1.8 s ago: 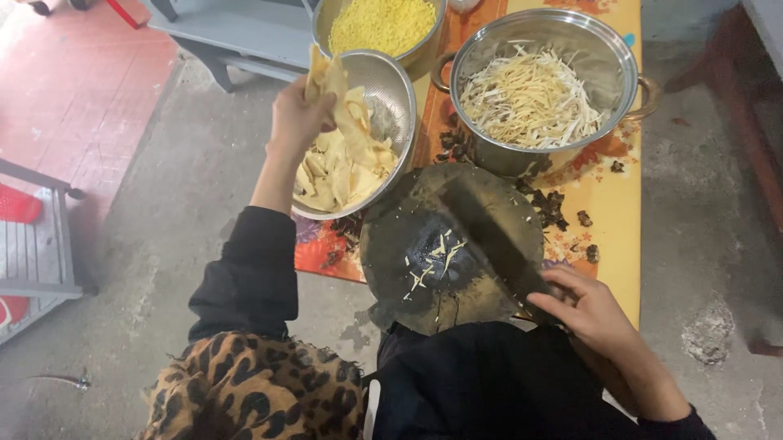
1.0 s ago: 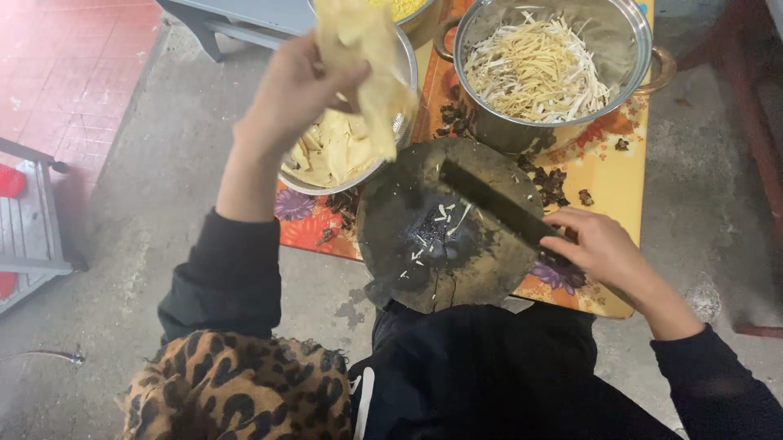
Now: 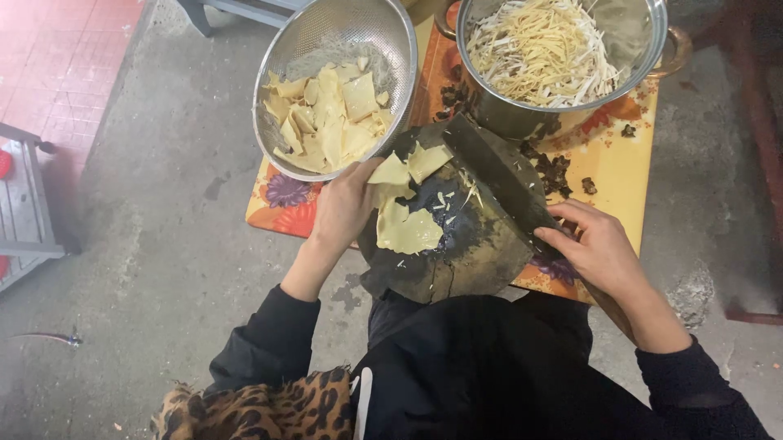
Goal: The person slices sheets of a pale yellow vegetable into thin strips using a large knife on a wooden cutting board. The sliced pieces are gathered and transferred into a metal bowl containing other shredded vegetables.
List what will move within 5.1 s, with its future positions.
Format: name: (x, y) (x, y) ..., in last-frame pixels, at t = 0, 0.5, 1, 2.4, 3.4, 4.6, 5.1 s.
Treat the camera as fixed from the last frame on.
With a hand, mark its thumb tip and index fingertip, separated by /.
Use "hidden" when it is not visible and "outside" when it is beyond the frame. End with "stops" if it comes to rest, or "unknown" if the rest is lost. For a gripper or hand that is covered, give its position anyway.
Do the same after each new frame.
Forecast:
large knife with wooden handle: (519, 205) (518, 205) (533, 207) (506, 221) (505, 245) (502, 220) (502, 220)
stack of pale yellow vegetable sheets: (401, 205) (405, 219) (411, 233) (413, 226) (414, 229) (418, 211) (417, 212)
left hand: (370, 184)/(384, 161) (397, 218)/(377, 190) (431, 165)/(421, 154) (413, 237)/(406, 195) (410, 217)/(406, 199) (425, 219)/(426, 209) (423, 220)/(425, 208)
right hand: (542, 232)/(544, 220) (542, 235)/(545, 222) (553, 237)/(556, 223) (529, 247)/(531, 235) (532, 274)/(533, 254) (541, 176)/(551, 121) unknown

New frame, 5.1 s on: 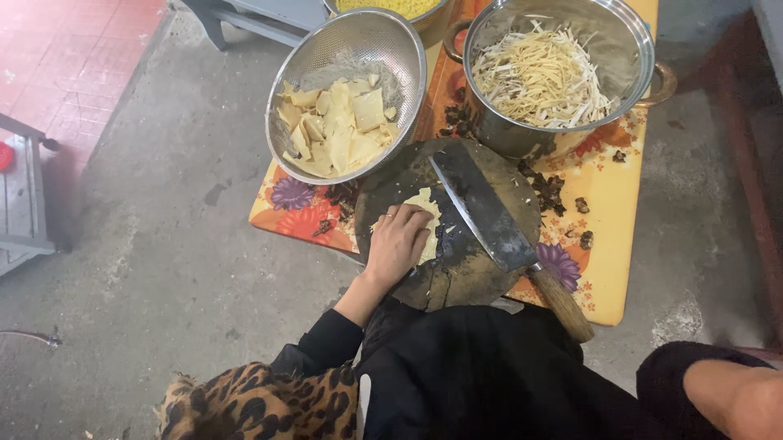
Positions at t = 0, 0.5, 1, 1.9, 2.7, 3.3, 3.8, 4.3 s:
large knife with wooden handle: (503, 235) (503, 235) (503, 235) (494, 235) (491, 243) (481, 227) (474, 222) (468, 225)
stack of pale yellow vegetable sheets: (421, 224) (418, 225) (414, 236) (425, 227) (442, 216) stops
left hand: (426, 231)/(429, 220) (425, 234)/(427, 221) (406, 227)/(406, 215) (413, 243)/(422, 233) (434, 242)/(445, 220) stops

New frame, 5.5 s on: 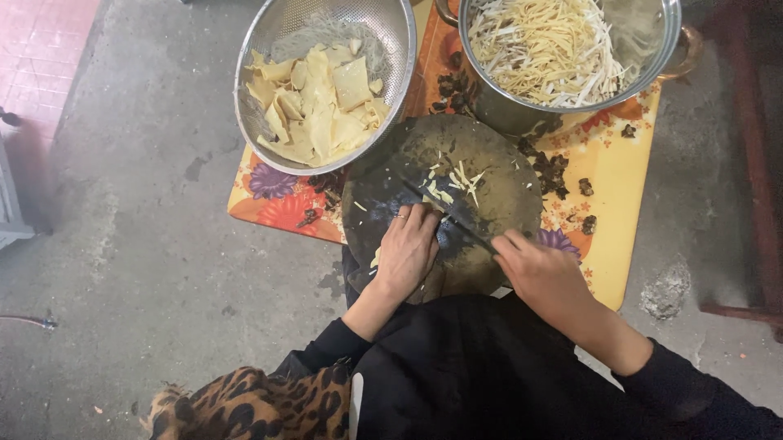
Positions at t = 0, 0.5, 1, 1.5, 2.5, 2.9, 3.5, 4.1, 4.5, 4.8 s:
large knife with wooden handle: (465, 232) (458, 229) (455, 228) (454, 227) (450, 225) (447, 219) (447, 221) (450, 233) (445, 223) (441, 237)
stack of pale yellow vegetable sheets: (431, 208) (431, 207) (430, 206) (427, 208) (425, 212) (423, 214) (423, 217) (423, 219) (421, 222) (419, 225)
left hand: (429, 238)/(436, 222) (429, 237)/(433, 225) (427, 239)/(433, 224) (426, 237)/(433, 225) (426, 239)/(429, 231) (426, 239)/(430, 231) (428, 242)/(430, 234) (426, 244)/(427, 236) (425, 244)/(430, 236) (421, 244)/(424, 239)
right hand: (496, 254)/(496, 249) (495, 258)/(496, 255) (491, 255)/(493, 251) (488, 256)/(492, 252) (482, 253)/(491, 252) (476, 249)/(477, 243) (479, 256)/(485, 250) (484, 258)/(490, 254) (473, 253)/(480, 247) (479, 259)/(489, 263)

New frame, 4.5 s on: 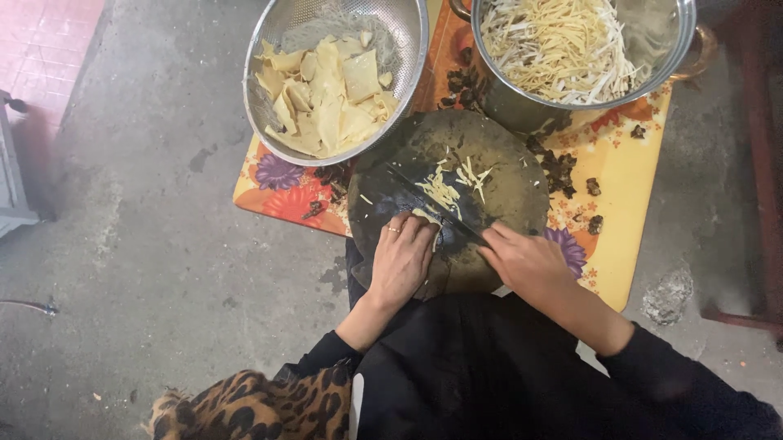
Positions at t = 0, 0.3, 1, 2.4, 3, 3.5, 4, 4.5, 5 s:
large knife with wooden handle: (451, 218) (447, 231) (449, 226) (444, 239) (440, 240) (442, 244) (442, 246) stops
stack of pale yellow vegetable sheets: (427, 215) (425, 218) (423, 218) (419, 227) (418, 230) (419, 233) stops
left hand: (431, 238)/(436, 230) (427, 237)/(430, 233) (429, 236)/(433, 232) (428, 240)/(426, 240) (428, 243)/(427, 241) (425, 247)/(425, 241) (423, 247)/(423, 244) (425, 247)/(422, 245) (418, 250)/(421, 245)
right hand: (479, 248)/(486, 242) (485, 253)/(495, 258) (473, 251)/(484, 249) (478, 266)/(487, 266) (472, 263)/(480, 258) (476, 270)/(484, 268) (477, 274)/(483, 271) (474, 275)/(480, 266) (471, 277)/(481, 272)

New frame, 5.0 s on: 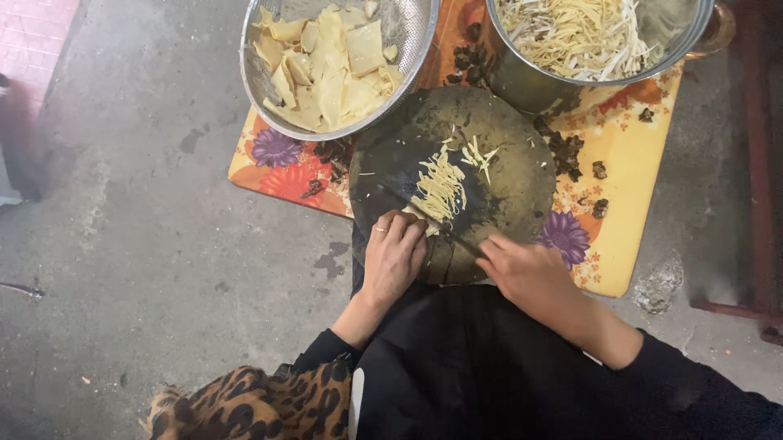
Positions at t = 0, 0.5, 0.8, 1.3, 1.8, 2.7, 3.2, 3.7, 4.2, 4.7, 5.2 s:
large knife with wooden handle: (444, 232) (441, 229) (434, 224) (431, 229) (429, 231) stops
stack of pale yellow vegetable sheets: (421, 219) (420, 219) (419, 222) (416, 223) (415, 223) (412, 223) (409, 225) (409, 228) (407, 230) stops
left hand: (422, 233)/(426, 228) (422, 233)/(423, 232) (422, 234)/(424, 233) (422, 234)/(422, 235) (419, 236)/(420, 235) (415, 238)/(416, 235) (415, 238)/(415, 237) (414, 243)/(415, 238) stops
right hand: (477, 260)/(487, 255) (473, 261)/(483, 255) (463, 247)/(473, 246) (461, 258)/(468, 250) (462, 259)/(464, 253) (465, 266)/(469, 258) stops

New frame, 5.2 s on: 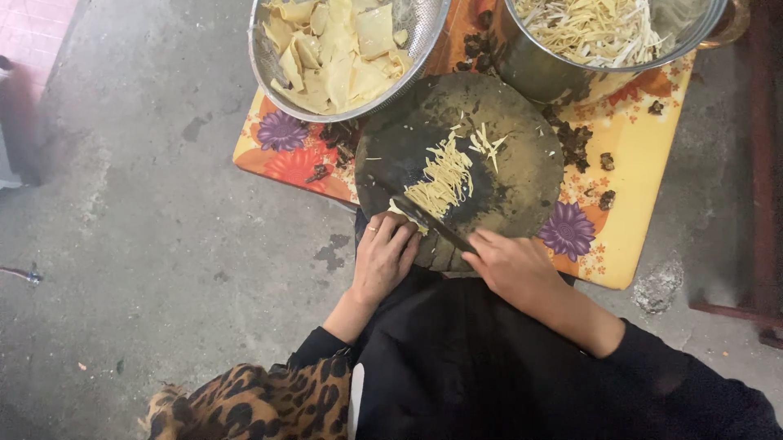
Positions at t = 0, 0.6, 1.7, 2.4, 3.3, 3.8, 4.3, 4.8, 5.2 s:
large knife with wooden handle: (434, 224) (435, 233) (432, 236) (429, 236) (479, 175) (487, 169) stops
pile of thin yellow strips: (443, 182) (443, 182) (443, 182) (443, 182) (473, 146) (487, 138) stops
pale yellow vegetable piece: hidden hidden hidden (290, 34) (290, 34) (290, 34) (293, 21) (293, 7) (314, 8)
left hand: (419, 232)/(419, 229) (417, 234)/(417, 231) (412, 235)/(411, 237) (413, 238)/(411, 240) (426, 187)/(422, 183) (340, 70)/(345, 58) (295, 46)/(297, 39) outside (289, 27)/outside
right hand: (465, 255)/(471, 245) (468, 262)/(471, 250) (464, 264)/(469, 253) (463, 263)/(465, 246) (503, 224)/(514, 210) (503, 210)/(515, 194) stops

